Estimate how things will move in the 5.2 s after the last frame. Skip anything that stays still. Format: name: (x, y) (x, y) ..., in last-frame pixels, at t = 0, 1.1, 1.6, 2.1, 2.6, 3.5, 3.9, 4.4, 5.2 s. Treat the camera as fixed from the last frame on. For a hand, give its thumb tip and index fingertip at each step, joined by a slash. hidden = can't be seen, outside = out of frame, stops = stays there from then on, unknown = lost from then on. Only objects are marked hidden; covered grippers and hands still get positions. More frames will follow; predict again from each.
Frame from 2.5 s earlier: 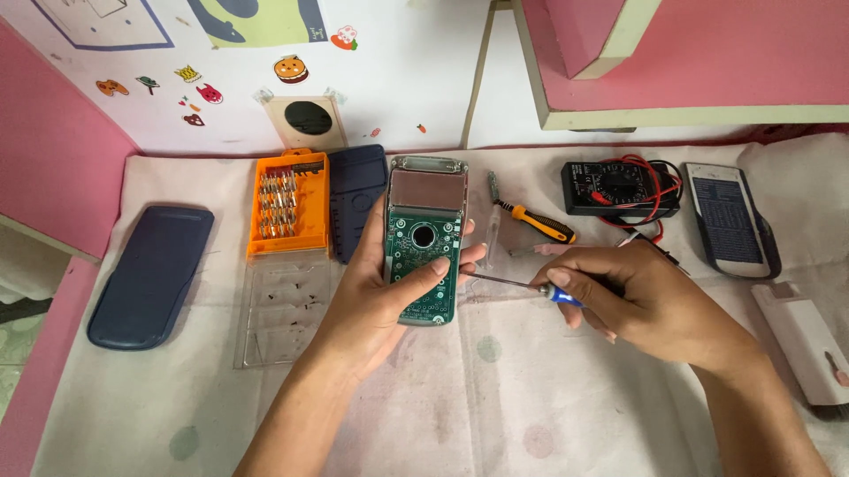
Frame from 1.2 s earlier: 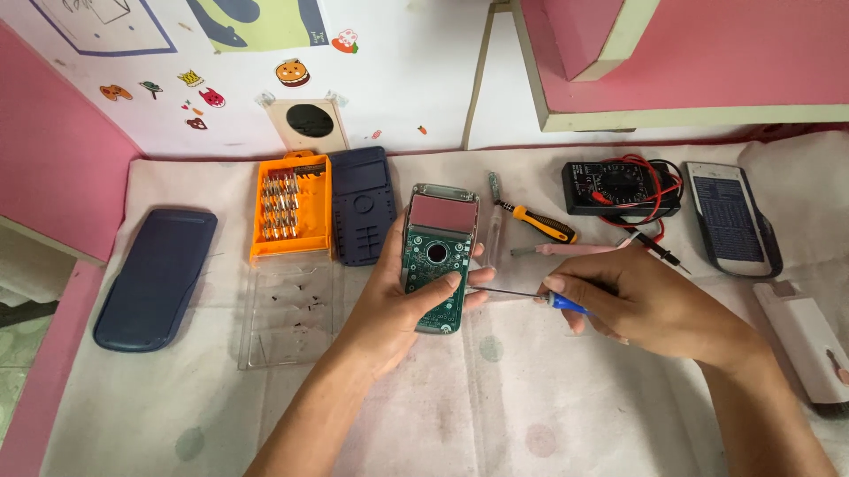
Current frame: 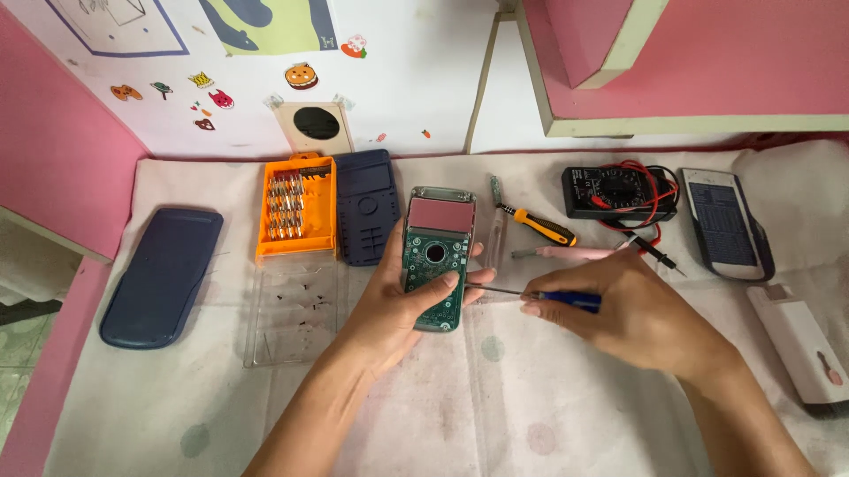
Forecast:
gray calculator front housing with keys: (436, 258) (436, 259) (448, 261) (413, 240) (161, 204) (411, 226) (445, 298) (468, 379) (437, 305)
green circuit board with LCD: (434, 265) (433, 264) (446, 268) (415, 249) (166, 211) (417, 236) (459, 304) (486, 371) (446, 285)
blue-handled screwdriver: (552, 298) (566, 267) (540, 276) (534, 266) (323, 322) (524, 270) (565, 273) (551, 289) (573, 243)
left hand: (457, 276)/(445, 219) (454, 272)/(441, 214) (463, 275)/(448, 212) (423, 241)/(409, 183) (121, 172)/(148, 170) (391, 214)/(382, 174) (338, 251)/(413, 261) (497, 341)/(501, 330) (464, 267)/(473, 251)
right hand: (527, 309)/(527, 314) (564, 274)/(559, 284) (483, 291)/(477, 269) (475, 278)/(475, 275) (294, 339)/(293, 337) (465, 281)/(472, 298) (528, 313)/(526, 308) (526, 338)/(568, 337) (564, 252)/(556, 259)

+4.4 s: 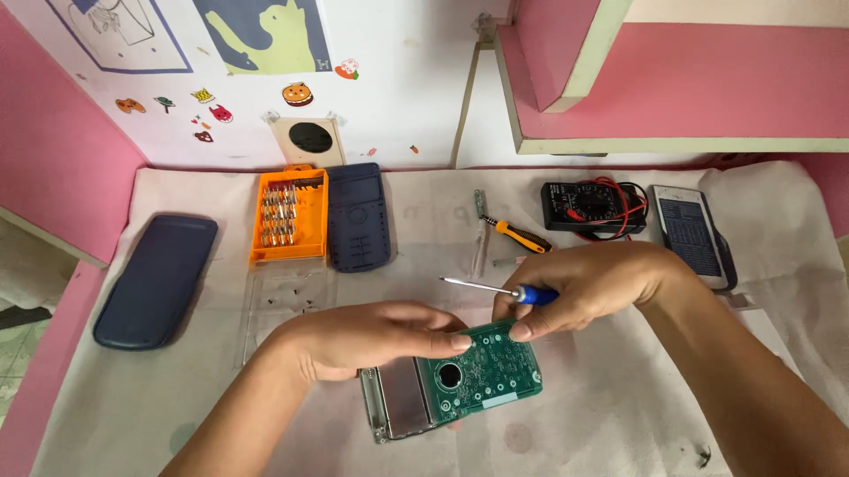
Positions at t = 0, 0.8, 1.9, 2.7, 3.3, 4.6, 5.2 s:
gray calculator front housing with keys: (448, 379) (421, 310) (417, 293) (413, 297) (407, 300) (414, 302) (431, 317)
green circuit board with LCD: (466, 371) (430, 291) (421, 280) (418, 283) (413, 286) (420, 286) (438, 300)
blue-handled screwdriver: (525, 294) (547, 252) (547, 287) (539, 296) (530, 293) (542, 272) (512, 276)
left hand: (475, 341)/(482, 335) (446, 274)/(456, 259) (436, 264)/(436, 231) (441, 263)/(432, 248) (437, 268)/(431, 250) (443, 264)/(437, 250) (455, 267)/(463, 255)
right hand: (503, 339)/(541, 339) (539, 260)/(532, 267) (540, 289)/(522, 279) (527, 293)/(509, 281) (520, 290)/(500, 285) (547, 262)/(514, 264) (462, 287)/(460, 272)

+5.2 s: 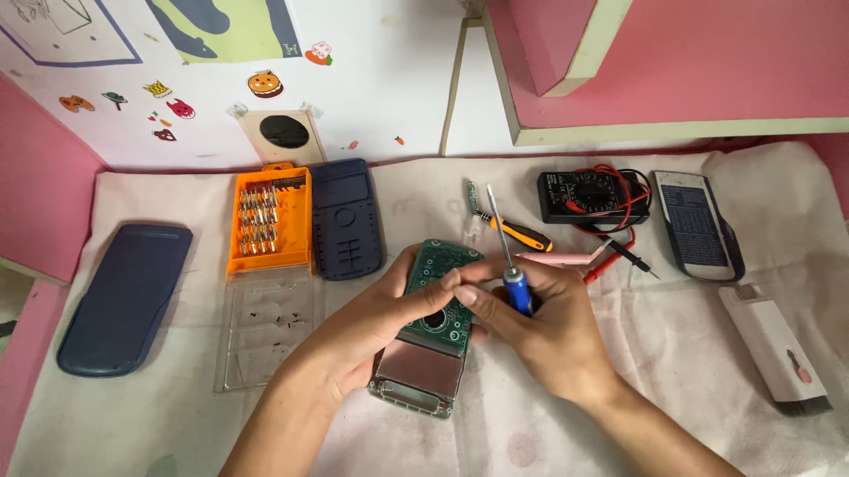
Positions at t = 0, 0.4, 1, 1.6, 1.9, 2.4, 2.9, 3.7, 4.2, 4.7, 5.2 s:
gray calculator front housing with keys: (428, 329) (418, 318) (78, 295) (87, 292) (97, 297) (94, 299) (76, 296) (85, 298) (329, 288) (409, 278) (451, 296)
green circuit board with LCD: (435, 310) (424, 298) (67, 274) (71, 271) (80, 275) (79, 280) (60, 276) (67, 279) (322, 266) (400, 259) (434, 288)
blue-handled screwdriver: (515, 282) (511, 279) (262, 355) (303, 320) (310, 317) (321, 350) (251, 353) (260, 343) (472, 309) (478, 311) (484, 314)
left hand: (453, 276)/(459, 257) (444, 260)/(444, 246) (23, 222)/(58, 212) (28, 222)/(60, 211) (38, 225)/(75, 213) (35, 232)/(70, 222) (13, 227)/(46, 220) (24, 229)/(47, 219) (281, 214)/(337, 221) (389, 231)/(384, 219) (338, 222)/(397, 226)
right hand: (461, 296)/(458, 279) (463, 292)/(468, 286) (266, 358)/(270, 361) (304, 331)/(307, 336) (308, 332)/(314, 332) (331, 349)/(342, 347) (270, 357)/(286, 349) (280, 342)/(294, 346) (483, 307)/(471, 280) (456, 330)/(441, 322) (528, 285)/(490, 256)

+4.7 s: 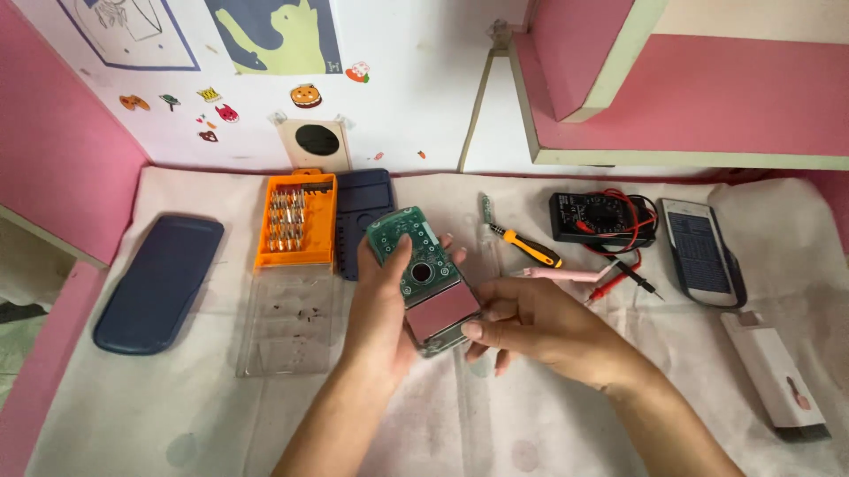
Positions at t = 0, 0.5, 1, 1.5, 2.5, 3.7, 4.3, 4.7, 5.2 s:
gray calculator front housing with keys: (423, 281) (462, 300) (490, 396) (459, 330) (432, 286) (430, 284) (431, 285) (437, 289) (404, 364)
green circuit board with LCD: (415, 262) (446, 292) (477, 400) (456, 337) (435, 296) (428, 269) (450, 244) (460, 203) (491, 215)
gray rubber keypad membrane: hidden hidden hidden hidden hidden (438, 316) (435, 306) (440, 309) (395, 386)
left hand: (408, 235)/(402, 224) (361, 223)/(414, 232) (484, 299)/(549, 351) (440, 257)/(517, 296) (375, 236)/(448, 243) (379, 241)/(439, 241) (381, 240)/(458, 247) (392, 238)/(456, 242) (392, 289)/(447, 308)
right hand: (465, 331)/(450, 325) (536, 293)/(500, 265) (550, 334)/(502, 321) (539, 261)/(534, 243) (438, 368)/(445, 289) (472, 299)/(466, 262) (491, 245)/(474, 232) (502, 207)/(508, 197) (532, 213)/(538, 194)

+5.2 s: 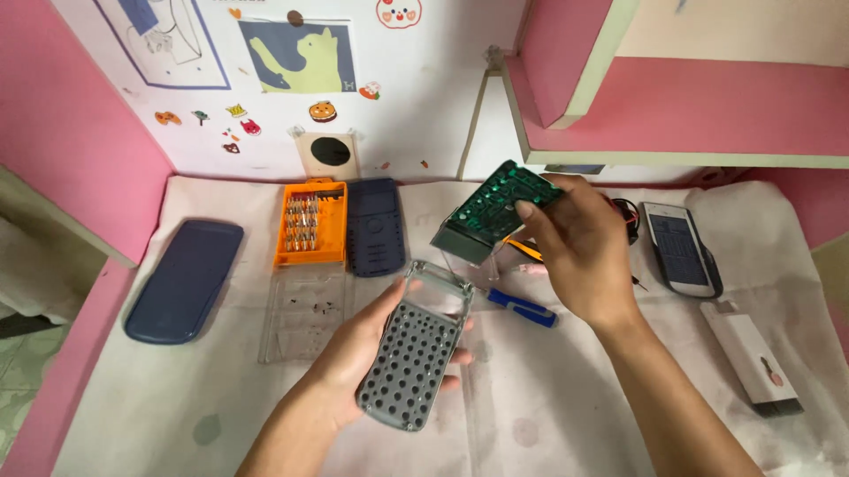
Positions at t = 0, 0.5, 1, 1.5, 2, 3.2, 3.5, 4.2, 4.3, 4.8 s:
gray calculator front housing with keys: (415, 347) (402, 380) (388, 363) (380, 335) (389, 347) (402, 375) (407, 364) (455, 327) stops
green circuit board with LCD: (491, 212) (520, 244) (532, 254) (541, 244) (510, 232) (461, 220) (440, 221) stops
blue-handled screwdriver: (504, 299) (504, 299) (504, 299) (504, 299) (504, 299) (504, 299) (504, 299) (571, 304) (556, 302) (567, 298)
gray rubber keypad membrane: (407, 367) (391, 402) (376, 385) (369, 358) (377, 371) (394, 396) (402, 383) (451, 346) stops
left hand: (404, 278)/(452, 298) (391, 310)/(452, 333) (379, 295)/(435, 310) (367, 280)/(409, 271) (382, 292)/(425, 282) (393, 311)/(405, 317) (397, 310)/(405, 315) (447, 279)/(447, 284) (433, 266)/(470, 278) (422, 258)/(479, 270)
right hand: (526, 209)/(531, 193) (552, 235)/(528, 197) (556, 230)/(514, 188) (570, 161)/(515, 190) (523, 203)/(523, 209) (461, 190)/(465, 192) (459, 205)/(471, 174) (541, 305)/(538, 292) (494, 305)/(487, 285) (449, 304)/(439, 288)

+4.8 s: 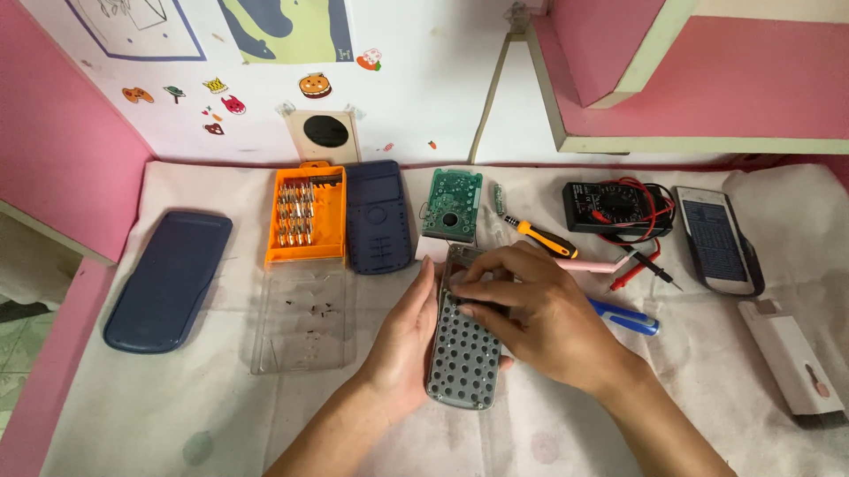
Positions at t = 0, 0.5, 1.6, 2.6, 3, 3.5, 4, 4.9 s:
gray rubber keypad membrane: (466, 350) (465, 353) (476, 377) (533, 286) (398, 230) (376, 228) stops
left hand: (431, 259)/(495, 270) (435, 260)/(495, 275) (428, 265)/(503, 282) (475, 303)/(472, 283) (478, 302)/(485, 279) (458, 278)/(478, 280) (426, 266)/(472, 266) (423, 267)/(457, 252)
right hand: (462, 312)/(451, 293) (467, 296)/(464, 299) (500, 351)/(492, 355) (553, 256)/(534, 214) (389, 200)/(380, 193) (409, 187)/(389, 170) (460, 408)/(445, 383) (471, 409)/(453, 388)

